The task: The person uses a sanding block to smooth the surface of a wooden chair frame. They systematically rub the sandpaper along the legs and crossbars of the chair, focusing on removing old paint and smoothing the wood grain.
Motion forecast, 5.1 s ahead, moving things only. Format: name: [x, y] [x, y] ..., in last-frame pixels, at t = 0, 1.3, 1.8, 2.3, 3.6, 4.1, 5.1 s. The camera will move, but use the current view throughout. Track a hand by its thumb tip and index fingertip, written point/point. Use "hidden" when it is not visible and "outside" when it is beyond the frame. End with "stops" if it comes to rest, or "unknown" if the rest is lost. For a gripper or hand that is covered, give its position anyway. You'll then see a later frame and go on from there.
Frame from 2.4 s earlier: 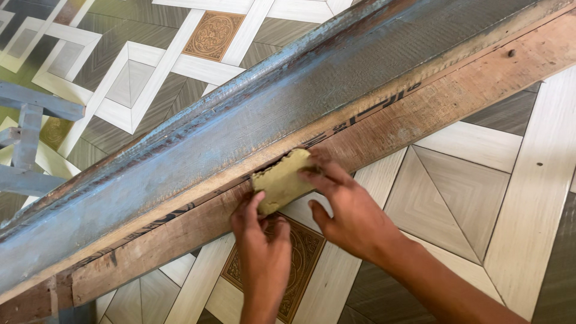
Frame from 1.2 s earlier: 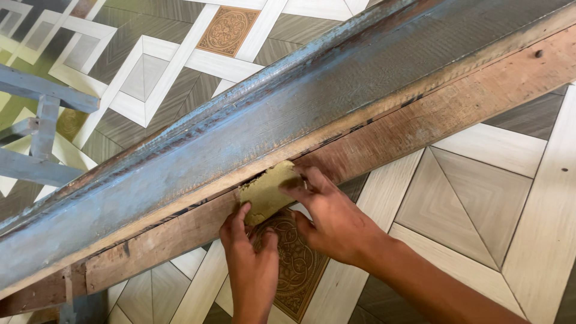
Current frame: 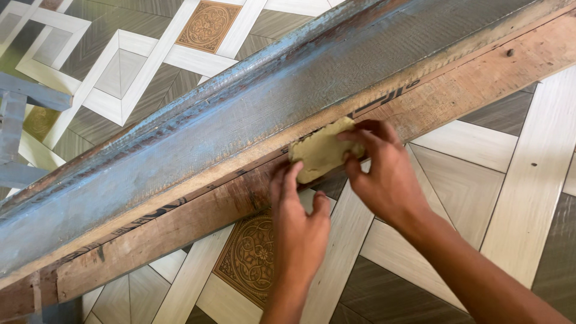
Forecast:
yellow sandpaper piece: [325, 149] [435, 90] [342, 143] [303, 167] [267, 189] [224, 222] [191, 240]
left hand: [321, 190]/[298, 158] [436, 150]/[400, 104] [344, 201]/[315, 163] [303, 210]/[278, 179] [263, 214]/[244, 196] [211, 249]/[201, 234] [180, 272]/[167, 255]
right hand: [353, 157]/[342, 140] [457, 100]/[460, 72] [364, 157]/[362, 127] [333, 174]/[321, 145] [303, 205]/[281, 179] [267, 237]/[236, 216] [234, 246]/[192, 237]

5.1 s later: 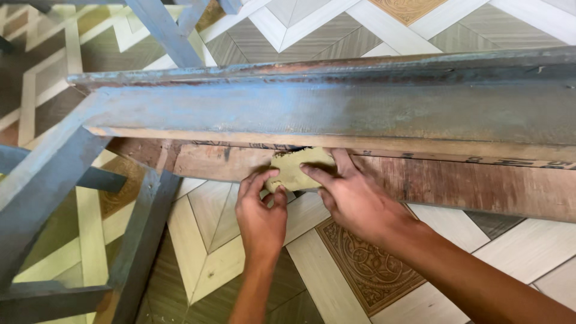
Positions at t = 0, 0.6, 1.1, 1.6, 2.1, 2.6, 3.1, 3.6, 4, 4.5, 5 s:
yellow sandpaper piece: [300, 169] [340, 160] [323, 155] [315, 158] [395, 152] [276, 159] [298, 170] [316, 176] [263, 172] [286, 179] [271, 174]
left hand: [279, 188]/[276, 170] [338, 186]/[331, 163] [309, 178]/[306, 158] [302, 182]/[299, 162] [373, 174]/[375, 154] [252, 178]/[253, 158] [282, 194]/[283, 175] [300, 197]/[298, 178] [241, 193]/[240, 174] [275, 202]/[272, 185] [256, 197]/[252, 179]
right hand: [331, 194]/[302, 167] [374, 178]/[353, 155] [358, 184]/[335, 158] [341, 177]/[331, 162] [430, 169]/[422, 150] [306, 201]/[287, 166] [326, 189]/[321, 173] [350, 189]/[342, 176] [296, 217]/[280, 179] [307, 190]/[299, 170] [297, 200]/[284, 169]

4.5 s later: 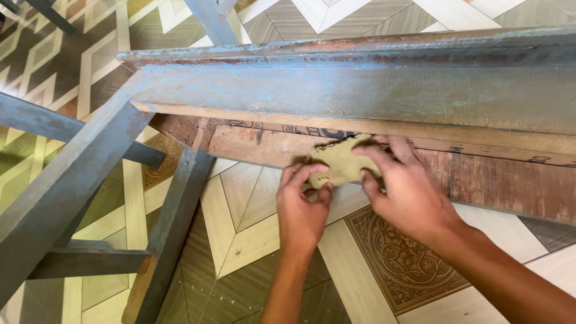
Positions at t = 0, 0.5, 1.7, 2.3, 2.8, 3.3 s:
yellow sandpaper piece: [342, 161] [326, 155] [296, 147] [267, 143] [270, 151] [258, 148]
left hand: [328, 184]/[327, 166] [309, 177]/[306, 159] [285, 166]/[278, 150] [257, 165]/[250, 151] [263, 172]/[255, 159] [249, 167]/[242, 156]
right hand: [365, 175]/[358, 153] [354, 185]/[341, 150] [327, 183]/[307, 148] [300, 172]/[274, 147] [305, 177]/[277, 154] [297, 178]/[269, 152]

